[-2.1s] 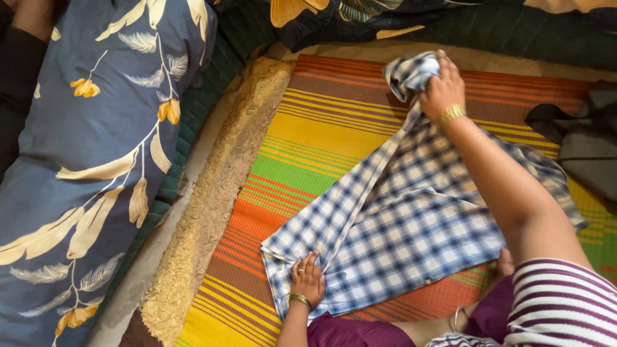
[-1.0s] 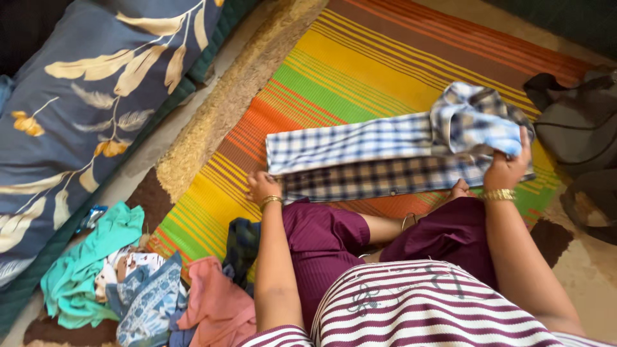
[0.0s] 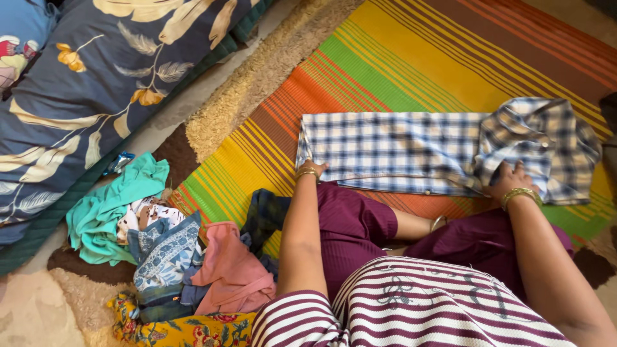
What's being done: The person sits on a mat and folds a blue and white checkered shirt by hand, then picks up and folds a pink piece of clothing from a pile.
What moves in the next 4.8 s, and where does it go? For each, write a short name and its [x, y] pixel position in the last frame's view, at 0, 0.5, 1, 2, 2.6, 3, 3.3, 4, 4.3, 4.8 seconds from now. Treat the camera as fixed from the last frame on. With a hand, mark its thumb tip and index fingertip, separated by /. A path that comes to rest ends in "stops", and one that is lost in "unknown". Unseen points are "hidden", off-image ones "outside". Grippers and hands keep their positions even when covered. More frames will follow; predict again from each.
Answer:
blue and white checkered shirt: [448, 152] [452, 152] [456, 152] [450, 149] [448, 149] [448, 139] [451, 137] [450, 142] stops
left hand: [327, 164]/[309, 160] [319, 168]/[312, 166] [314, 175]/[304, 174] [315, 157]/[307, 162] [319, 131]/[310, 118] [325, 117]/[324, 114] [320, 113]/[312, 109] [408, 130]/[397, 111] stops
right hand: [480, 189]/[504, 159] [589, 158]/[593, 157] outside [584, 117]/[587, 124] [559, 94]/[571, 92] outside [582, 82]/[604, 76] [502, 103]/[532, 91] [552, 100]/[586, 90] [565, 108]/[609, 104]

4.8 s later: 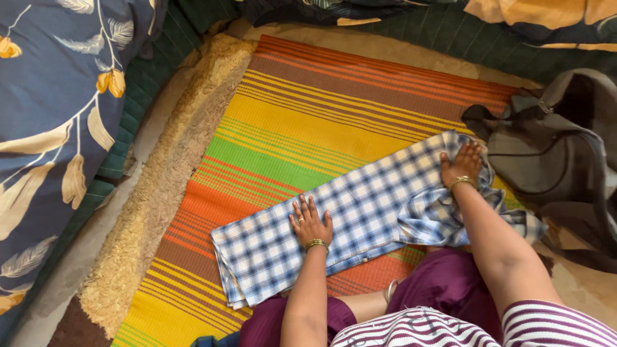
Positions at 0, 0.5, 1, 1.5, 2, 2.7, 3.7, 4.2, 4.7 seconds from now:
left hand: [326, 212]/[309, 197] [330, 227]/[310, 211] [340, 254]/[332, 244] [347, 257]/[341, 254] [348, 254]/[349, 250] [327, 245]/[305, 231] [231, 265]/[225, 275] [249, 275]/[217, 282] [243, 270]/[219, 277]
right hand: [442, 149]/[470, 136] [367, 247]/[372, 226] [384, 279]/[396, 273] [386, 285]/[381, 282] [373, 251]/[371, 245] [367, 242]/[384, 220] [364, 246]/[387, 216] stops

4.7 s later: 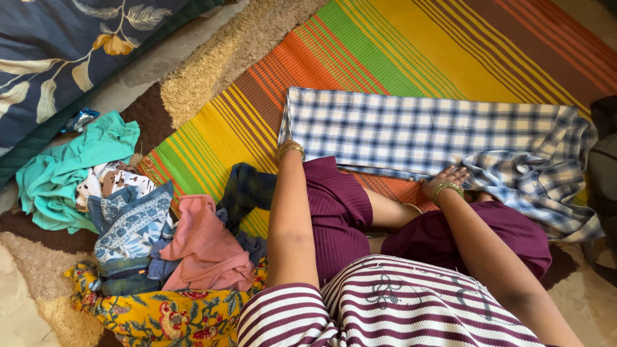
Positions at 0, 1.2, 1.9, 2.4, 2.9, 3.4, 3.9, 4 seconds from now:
left hand: [309, 138]/[285, 135] [413, 179]/[411, 154] [395, 151]/[380, 132] [364, 125]/[350, 111] [312, 109]/[294, 101] [310, 89]/[293, 81] [365, 188]/[423, 199] [336, 216]/[382, 243]
right hand: [417, 179]/[455, 162] [416, 180]/[452, 163] [418, 164]/[448, 148] [420, 153]/[441, 139] [419, 152]/[440, 136] stops

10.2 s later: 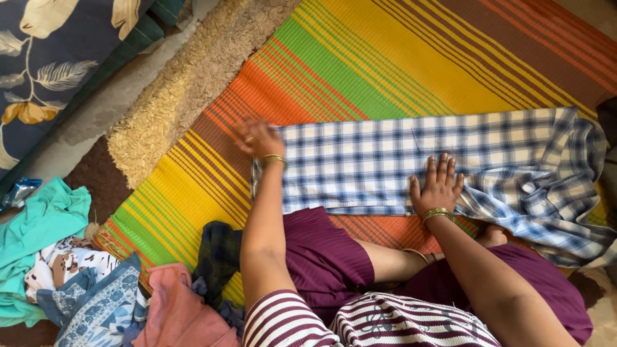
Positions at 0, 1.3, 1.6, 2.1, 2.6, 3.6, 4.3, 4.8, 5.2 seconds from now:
blue and white checkered shirt: [429, 166] [427, 166] [425, 165] [413, 163] [420, 167] [425, 166] [430, 167] [428, 168] [425, 169]
left hand: [274, 130]/[270, 126] [293, 123]/[276, 105] [288, 126]/[274, 109] [386, 162]/[375, 139] [386, 179]/[377, 155] [387, 177]/[379, 154] stops
right hand: [415, 177]/[433, 156] [415, 177]/[434, 156] [414, 176]/[433, 155] [408, 173]/[427, 153] [396, 166]/[410, 143] [513, 125]/[547, 114] [519, 121]/[556, 108] [419, 149]/[435, 120] [506, 125]/[540, 112]

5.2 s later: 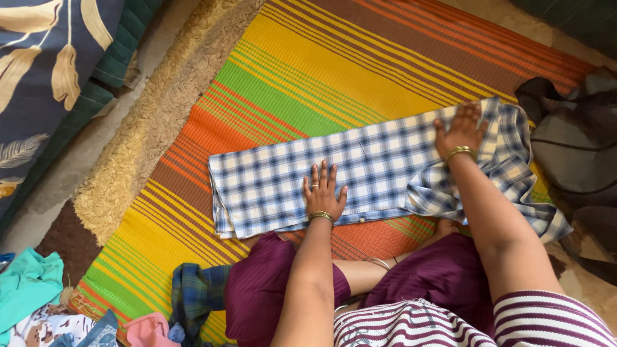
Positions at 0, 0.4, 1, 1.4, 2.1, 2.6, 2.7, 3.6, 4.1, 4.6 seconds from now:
blue and white checkered shirt: [376, 173] [367, 170] [370, 170] [369, 193] [360, 188] [355, 186] [358, 181] [351, 186] [356, 176] [360, 179]
left hand: [344, 187]/[334, 165] [346, 186]/[335, 163] [343, 192]/[332, 173] [365, 213]/[350, 192] [365, 205]/[351, 203] [379, 214]/[375, 207] [374, 210]/[368, 201] [284, 201]/[277, 195] [274, 201]/[256, 184] [268, 210]/[260, 203]
right hand: [437, 120]/[464, 102] [506, 120]/[526, 114] [519, 208]/[562, 217] [538, 206]/[550, 197] [383, 242]/[390, 228] [387, 229]/[383, 222] [391, 217]/[391, 211] [412, 191]/[424, 172] [424, 182]/[435, 168] [421, 169]/[419, 157]

